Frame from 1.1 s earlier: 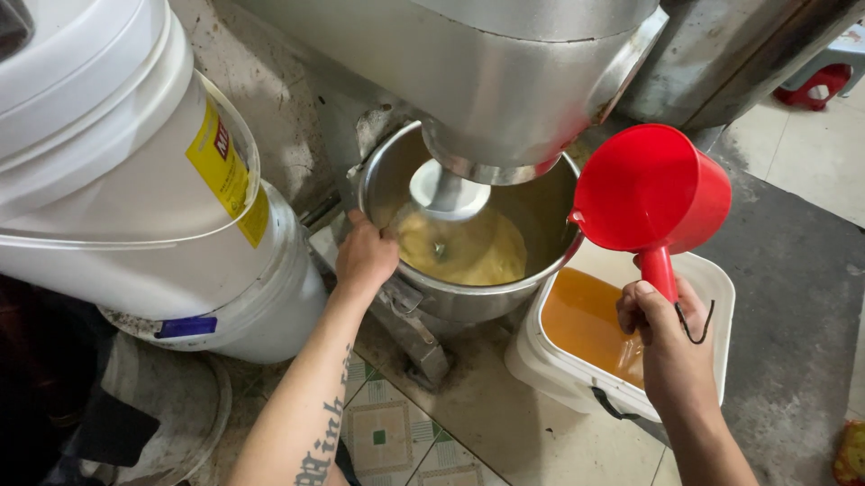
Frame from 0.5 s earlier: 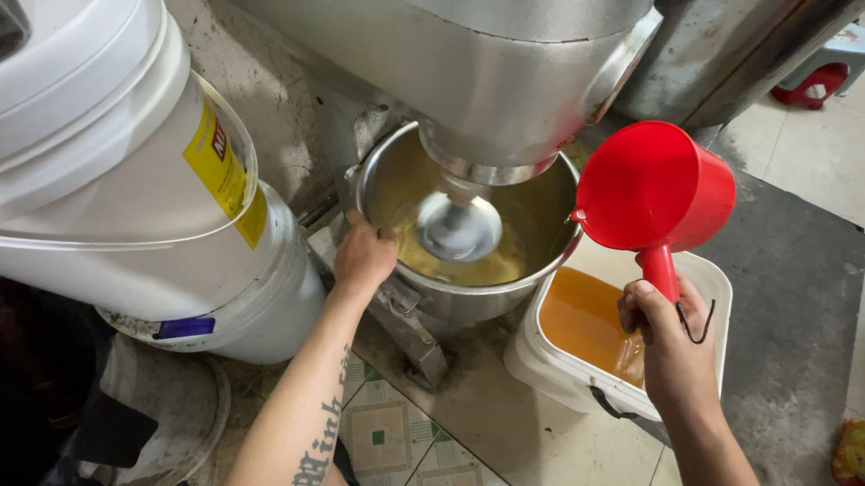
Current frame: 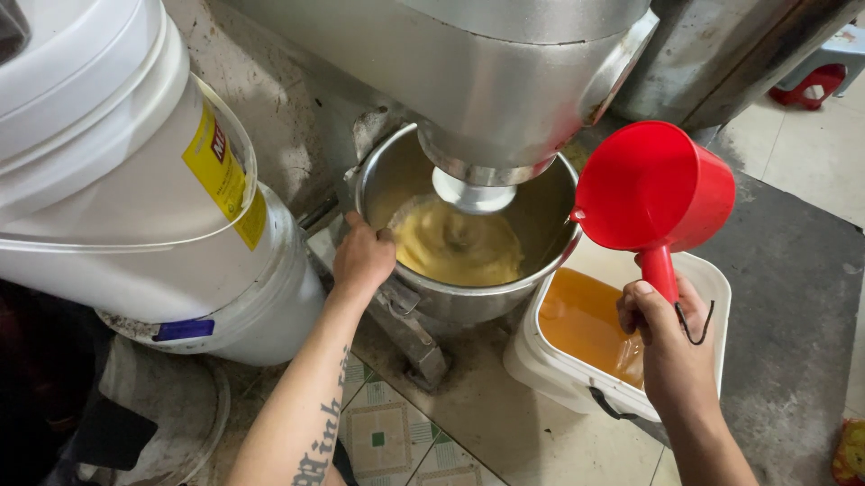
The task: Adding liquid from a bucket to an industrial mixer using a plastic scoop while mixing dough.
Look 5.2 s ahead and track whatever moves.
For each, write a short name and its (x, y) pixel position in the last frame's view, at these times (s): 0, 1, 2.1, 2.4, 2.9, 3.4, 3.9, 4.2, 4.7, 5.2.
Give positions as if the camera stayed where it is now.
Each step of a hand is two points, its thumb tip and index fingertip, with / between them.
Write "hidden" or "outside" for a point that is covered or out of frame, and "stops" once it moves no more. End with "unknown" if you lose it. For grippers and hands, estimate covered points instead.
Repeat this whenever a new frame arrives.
red plastic scoop: (654, 194) (692, 207) (687, 205) (687, 204) (683, 201) (660, 198) (646, 197) stops
right hand: (641, 288)/(632, 269) (697, 282)/(669, 267) (691, 284)/(665, 275) (692, 285)/(664, 266) (684, 287)/(662, 276) (656, 291)/(637, 270) (639, 289)/(628, 271) stops

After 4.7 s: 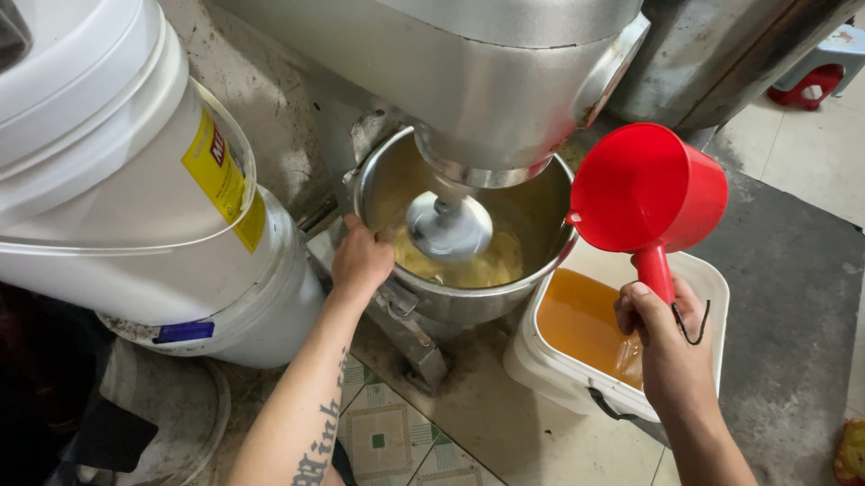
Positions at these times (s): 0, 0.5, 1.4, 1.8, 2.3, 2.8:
red plastic scoop: (649, 196) (647, 196) (689, 206) (686, 205) stops
right hand: (638, 290)/(630, 270) (640, 289)/(625, 273) (695, 282)/(664, 267) (693, 284)/(662, 265) stops

